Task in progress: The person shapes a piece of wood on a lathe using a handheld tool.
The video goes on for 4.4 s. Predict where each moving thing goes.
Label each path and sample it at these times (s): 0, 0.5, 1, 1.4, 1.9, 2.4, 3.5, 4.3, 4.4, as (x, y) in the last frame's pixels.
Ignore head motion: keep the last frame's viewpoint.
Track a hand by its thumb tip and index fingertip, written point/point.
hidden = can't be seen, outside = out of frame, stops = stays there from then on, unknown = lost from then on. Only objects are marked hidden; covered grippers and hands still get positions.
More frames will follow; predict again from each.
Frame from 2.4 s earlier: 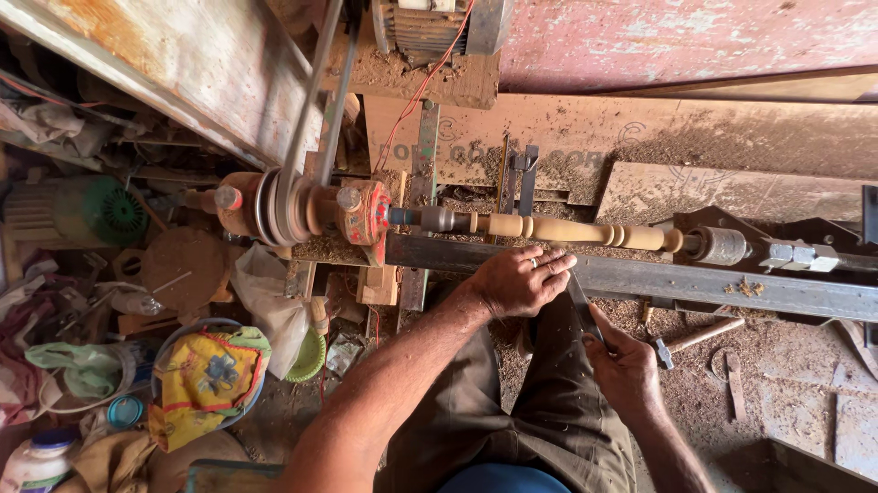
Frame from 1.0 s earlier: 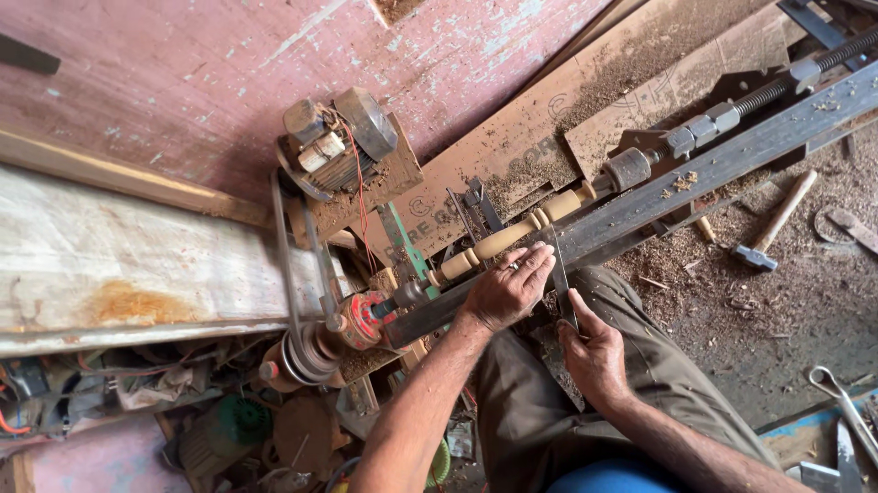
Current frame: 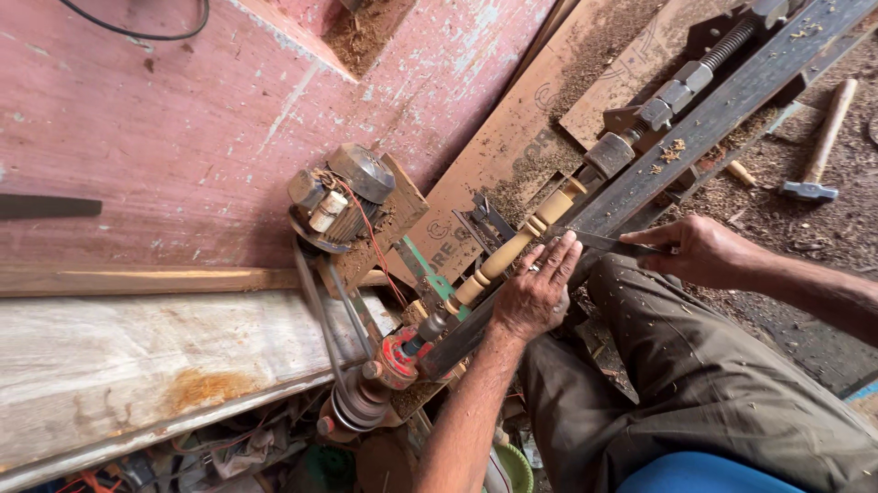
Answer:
flat metal turning chisel: (613, 246) (605, 257) (580, 290) (575, 295) (598, 276) (596, 273) (598, 264) (663, 288) (604, 250)
left hand: (560, 283)/(576, 243) (560, 276)/(574, 241) (563, 272)/(568, 248) (563, 276)/(568, 253) (552, 288)/(565, 254) (549, 288)/(565, 250) (551, 282)/(565, 243) (615, 305)/(611, 290) (643, 315)/(641, 309)
right hand: (643, 269)/(623, 241) (631, 275)/(611, 252) (590, 314)/(585, 279) (579, 320)/(579, 286) (626, 300)/(613, 272) (625, 299)/(610, 271) (625, 285)/(611, 264) (670, 299)/(635, 287) (659, 301)/(636, 284)

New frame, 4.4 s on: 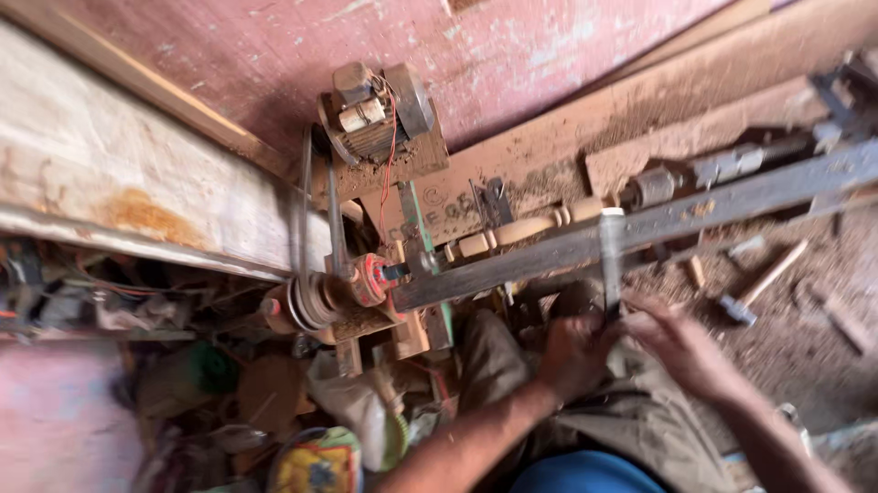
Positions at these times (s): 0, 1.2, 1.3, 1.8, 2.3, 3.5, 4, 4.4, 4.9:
flat metal turning chisel: (612, 267) (585, 296) (585, 296) (586, 293) (597, 284) (603, 271) (580, 287) (591, 278) (601, 271)
left hand: (620, 334)/(616, 331) (537, 289)/(580, 255) (537, 290)/(580, 254) (534, 286)/(580, 250) (534, 278)/(580, 247) (547, 272)/(571, 246) stops
right hand: (641, 326)/(626, 306) (590, 325)/(592, 288) (587, 324)/(591, 288) (590, 322)/(591, 285) (611, 315)/(604, 280) (624, 296)/(607, 264) (584, 318)/(588, 280) (606, 309)/(600, 273) (621, 296)/(608, 263)

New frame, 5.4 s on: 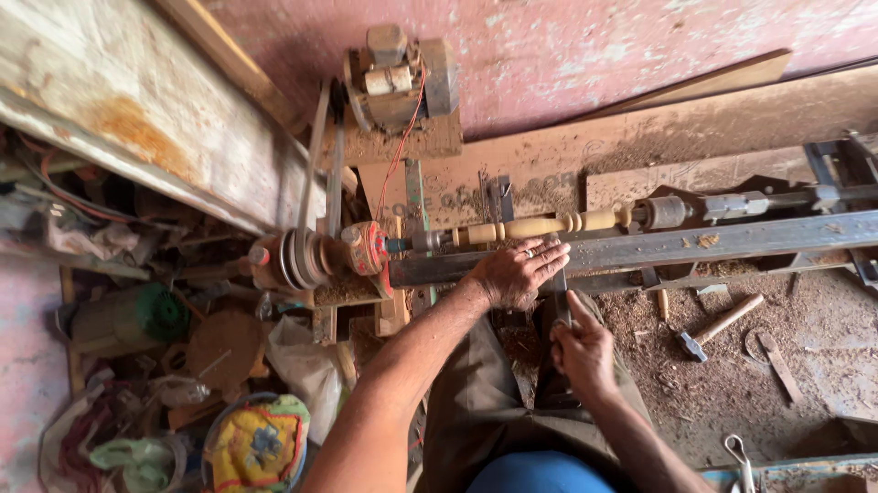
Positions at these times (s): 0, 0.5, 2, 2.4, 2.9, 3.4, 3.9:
flat metal turning chisel: (561, 299) (589, 302) (554, 280) (559, 284) (573, 279) (582, 273) (590, 303)
left hand: (532, 276)/(562, 255) (535, 224)/(533, 217) (525, 272)/(551, 243) (524, 271)/(554, 248) (523, 271)/(551, 245) (523, 271)/(552, 246) (540, 247)/(545, 230)
right hand: (557, 329)/(571, 293) (588, 349)/(600, 310) (547, 321)/(562, 289) (557, 323)/(566, 288) (579, 316)/(576, 279) (596, 307)/(583, 270) (623, 338)/(609, 310)

